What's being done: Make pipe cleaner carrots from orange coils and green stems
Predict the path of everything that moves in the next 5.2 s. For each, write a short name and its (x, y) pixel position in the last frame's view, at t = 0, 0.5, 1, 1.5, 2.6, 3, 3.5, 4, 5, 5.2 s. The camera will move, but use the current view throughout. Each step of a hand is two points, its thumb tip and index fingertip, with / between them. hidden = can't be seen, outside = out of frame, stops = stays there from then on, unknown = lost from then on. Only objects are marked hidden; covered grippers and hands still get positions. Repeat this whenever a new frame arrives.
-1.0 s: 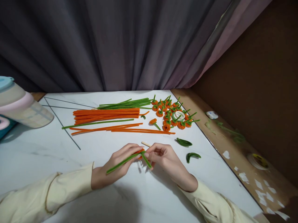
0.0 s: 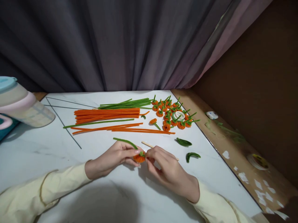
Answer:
orange pipe cleaner coil with green stem: (140, 157) (138, 156) (142, 154) (141, 158) (142, 161) (142, 153) (140, 159) (140, 160) (141, 148) (141, 148)
left hand: (142, 152)/(143, 155) (140, 149)/(143, 155) (130, 157)/(144, 149) (138, 158)/(148, 154) (141, 158)/(146, 154) (142, 161)/(145, 148) (138, 160)/(143, 157) (140, 162)/(142, 158) (137, 143)/(143, 141) (139, 149)/(143, 141)
right hand: (149, 160)/(146, 163) (154, 166)/(141, 165) (148, 153)/(145, 160) (149, 155)/(148, 164) (146, 152)/(149, 160) (147, 147)/(150, 156) (143, 152)/(147, 158) (143, 154)/(147, 158) (144, 146)/(145, 154) (144, 148)/(144, 155)

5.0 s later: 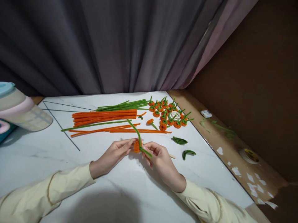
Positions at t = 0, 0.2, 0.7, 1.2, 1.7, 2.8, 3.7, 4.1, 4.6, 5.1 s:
orange pipe cleaner coil with green stem: (138, 147) (138, 147) (133, 146) (134, 148) (135, 149) (134, 154) (136, 155) (136, 158) (137, 151) (137, 151)
left hand: (134, 142)/(141, 141) (136, 148)/(141, 141) (135, 150)/(138, 141) (136, 153)/(139, 144) (135, 156)/(142, 141) (138, 145)/(137, 155) (138, 147)/(139, 154) (139, 150)/(140, 156) (136, 148)/(141, 148) (136, 151)/(140, 149)
right hand: (141, 145)/(142, 152) (140, 146)/(141, 153) (150, 144)/(149, 137) (148, 150)/(141, 148) (146, 149)/(141, 148) (149, 142)/(143, 141) (141, 151)/(143, 155) (141, 155)/(140, 161) (143, 153)/(143, 159) (144, 154)/(145, 157)

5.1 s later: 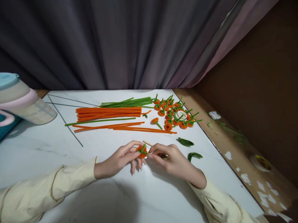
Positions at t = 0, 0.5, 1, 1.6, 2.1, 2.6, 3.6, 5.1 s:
thin wooden stick: (149, 144) (149, 144) (151, 140) (157, 139) (167, 142) (164, 177) hidden hidden
left hand: (142, 151)/(145, 149) (141, 156)/(145, 152) (141, 157)/(145, 154) (142, 161)/(145, 154) (142, 154)/(145, 143) (140, 156)/(141, 148) (143, 159)/(143, 152) (137, 160)/(141, 154)
right hand: (149, 155)/(150, 158) (151, 153)/(153, 164) (160, 146)/(154, 146) (166, 145)/(161, 144) (173, 143)/(163, 133) (146, 154)/(143, 148) unknown

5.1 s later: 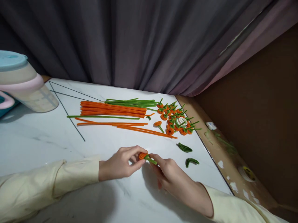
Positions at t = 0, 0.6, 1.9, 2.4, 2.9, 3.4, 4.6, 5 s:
orange pipe cleaner coil with green stem: (144, 156) (144, 157) (144, 158) (145, 159) (145, 155) (148, 164) stops
thin wooden stick: hidden hidden (180, 191) (192, 208) (162, 157) (162, 163) (163, 163) (161, 172)
left hand: (143, 160)/(147, 155) (143, 161)/(150, 155) (143, 162)/(151, 157) (142, 163)/(151, 158) (147, 160)/(148, 156) (151, 169)/(148, 164) (151, 160)/(149, 160) (152, 159)/(151, 160)
right hand: (156, 168)/(147, 165) (164, 174)/(150, 169) (148, 162)/(145, 171) (152, 172)/(149, 174) (158, 159)/(157, 161) (152, 174)/(153, 174) (153, 163)/(153, 166) (161, 164)/(154, 171)

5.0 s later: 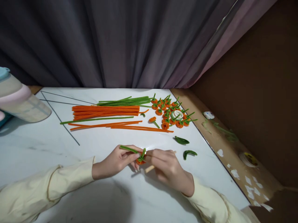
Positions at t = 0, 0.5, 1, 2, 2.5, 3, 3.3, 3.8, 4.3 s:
thin wooden stick: (151, 167) (167, 158) (171, 145) (166, 145) stops
left hand: (142, 155)/(144, 156) (140, 153)/(145, 152) (136, 157)/(146, 151) (142, 155)/(145, 153) (143, 152)/(142, 156) (143, 156)/(144, 158) (136, 161)/(148, 154) (140, 159)/(143, 160) (142, 152)/(144, 150)
right hand: (151, 159)/(146, 167) (153, 160)/(149, 159) (148, 159)/(149, 159) (145, 153)/(147, 158) (152, 157)/(147, 162) (153, 170)/(148, 167) (152, 154)/(150, 163) (152, 155)/(149, 166) (150, 149)/(149, 158)

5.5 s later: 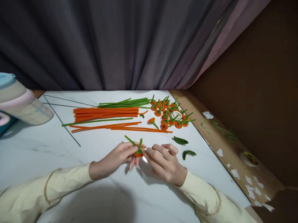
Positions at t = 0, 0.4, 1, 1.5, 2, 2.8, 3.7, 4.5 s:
orange pipe cleaner coil with green stem: (139, 152) (138, 152) (135, 144) (137, 149) (139, 154) (139, 154) (141, 155) (140, 151)
left hand: (142, 146)/(139, 157) (141, 145)/(138, 158) (138, 141)/(141, 145) (138, 145)/(136, 150) (140, 150)/(139, 155) (141, 147)/(141, 159) (144, 157)/(142, 167) (143, 153)/(144, 158)
right hand: (152, 157)/(144, 158) (150, 162)/(143, 158) (145, 155)/(140, 151) (153, 153)/(146, 149) (150, 154)/(143, 155) (150, 156)/(145, 162) (145, 159)/(147, 165) (152, 151)/(147, 150)

